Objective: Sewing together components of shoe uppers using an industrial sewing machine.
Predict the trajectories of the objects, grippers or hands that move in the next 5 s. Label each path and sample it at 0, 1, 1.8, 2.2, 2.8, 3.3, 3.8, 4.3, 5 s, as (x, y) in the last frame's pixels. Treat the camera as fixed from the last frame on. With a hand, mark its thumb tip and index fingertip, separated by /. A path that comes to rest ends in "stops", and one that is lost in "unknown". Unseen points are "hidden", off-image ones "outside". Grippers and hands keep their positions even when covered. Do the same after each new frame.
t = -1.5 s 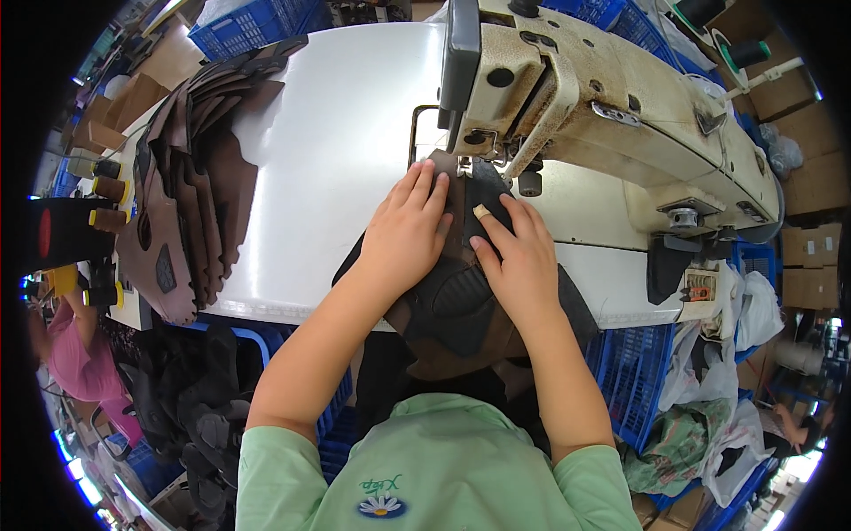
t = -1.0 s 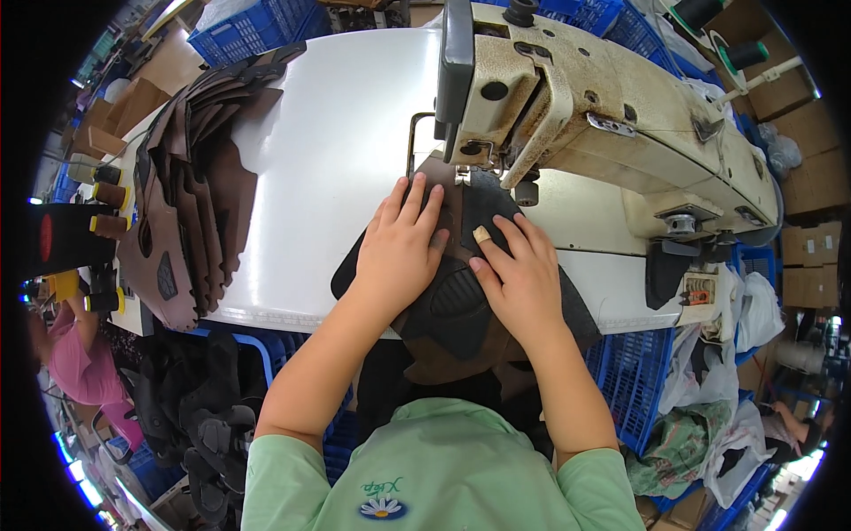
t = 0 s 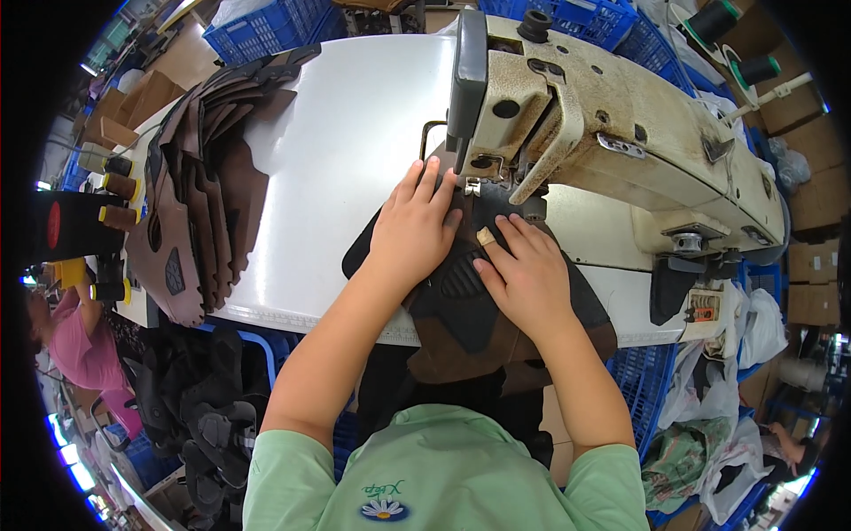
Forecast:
brown and black leather shoe upper: (463, 295) (466, 276) (463, 267) (452, 267) (424, 251) (396, 259) (402, 252) stops
left hand: (454, 212)/(448, 174) (447, 173)/(447, 162) (441, 182)/(440, 165) (398, 209)/(385, 178) (389, 151)/(393, 131) (485, 281)/(472, 218) (488, 259)/(477, 216) (478, 265)/(478, 247) (482, 271)/(478, 260)
right hand: (482, 262)/(489, 236) (478, 242)/(495, 201) (489, 224)/(500, 194) (494, 224)/(508, 206) (473, 242)/(489, 214) (495, 223)/(489, 204) (501, 221)/(494, 208) (505, 225)/(495, 207) (506, 226)/(499, 210)

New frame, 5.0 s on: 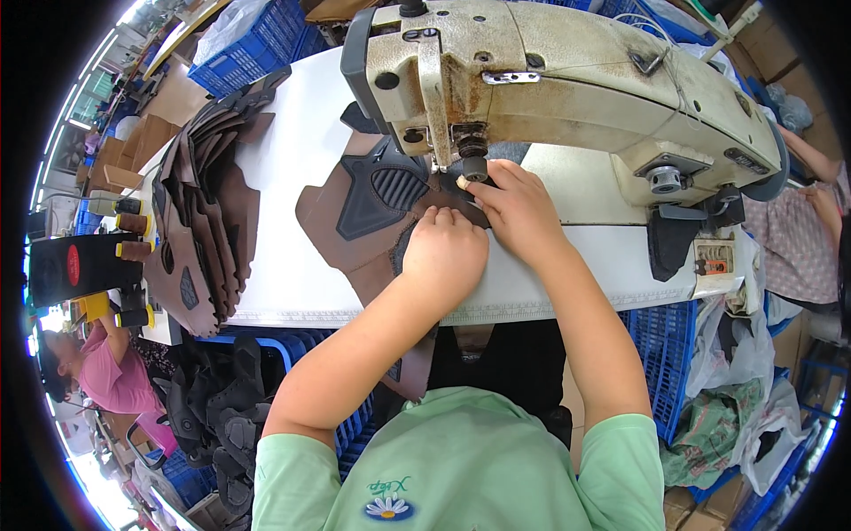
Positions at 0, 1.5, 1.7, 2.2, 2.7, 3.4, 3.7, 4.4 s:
brown and black leather shoe upper: (382, 239) (389, 234) (390, 231) (386, 227) (390, 230) (322, 190) (348, 174) (351, 192)
left hand: (465, 247)/(460, 237) (477, 224)/(473, 220) (479, 219)/(475, 216) (479, 217)/(473, 213) (352, 349)/(350, 345) (194, 215)/(194, 207) (371, 239)/(397, 195) (421, 232)/(429, 197)
right hand: (482, 200)/(472, 185) (489, 186)/(481, 174) (488, 180)/(478, 168) (482, 176)/(468, 160) (483, 174)/(472, 163) (456, 207)/(458, 184) (455, 226)/(459, 196) (474, 214)/(467, 202)

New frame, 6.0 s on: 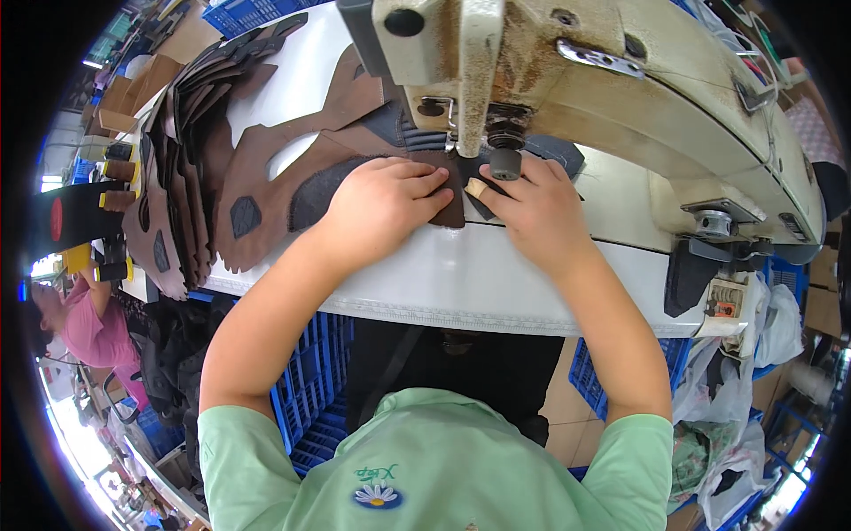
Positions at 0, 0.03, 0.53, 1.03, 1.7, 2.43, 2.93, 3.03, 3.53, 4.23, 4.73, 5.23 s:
brown and black leather shoe upper: (339, 146) (337, 146) (343, 136) (348, 133) (349, 130) (348, 126) (344, 127) (345, 128) (343, 137) (350, 116) stops
left hand: (411, 209)/(447, 185) (411, 209)/(449, 188) (415, 195)/(447, 185) (419, 192)/(446, 180) (420, 190)/(448, 179) (421, 187)/(448, 178) (425, 179)/(448, 178) (424, 179)/(449, 177) (360, 220)/(391, 159) (242, 158)/(265, 123) (411, 184)/(432, 167) (408, 179)/(430, 162)
right hand: (495, 204)/(478, 188) (496, 204)/(480, 188) (502, 194)/(487, 179) (501, 192)/(487, 175) (497, 194)/(483, 177) (498, 191)/(481, 175) (505, 192)/(488, 175) (507, 191)/(489, 173) (513, 196)/(497, 181) (496, 201)/(473, 173) (493, 205)/(475, 180) (495, 190)/(483, 169)

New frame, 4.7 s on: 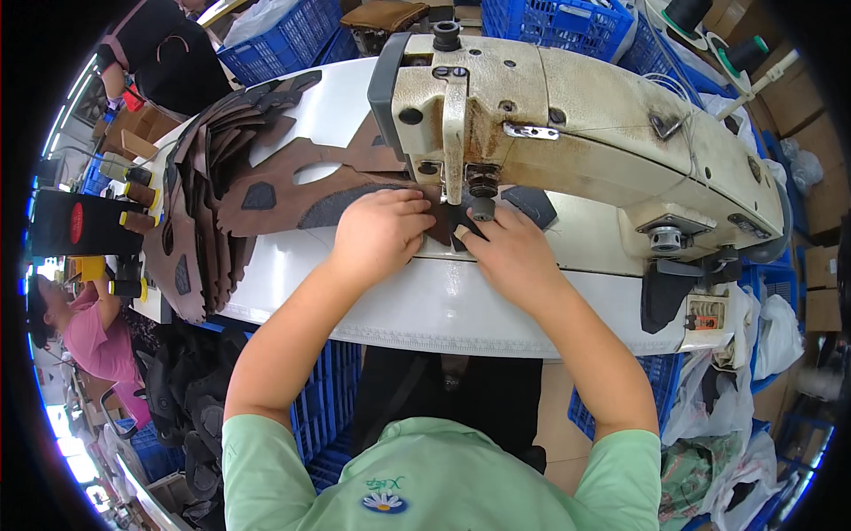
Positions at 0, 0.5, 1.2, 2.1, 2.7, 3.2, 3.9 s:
brown and black leather shoe upper: (359, 175) (359, 171) (360, 158) (362, 149) (362, 144) (361, 142) (351, 150)
left hand: (411, 235)/(428, 219) (409, 230)/(427, 215) (416, 219)/(434, 207) (419, 209)/(433, 202) (417, 206)/(430, 198) (414, 206)/(436, 198) (410, 213)/(432, 204)
right hand: (481, 251)/(465, 230) (481, 238)/(471, 220) (478, 240)/(481, 234) (476, 239)/(478, 231) (483, 233)/(467, 210) (476, 235)/(473, 229) (471, 231)/(469, 222)

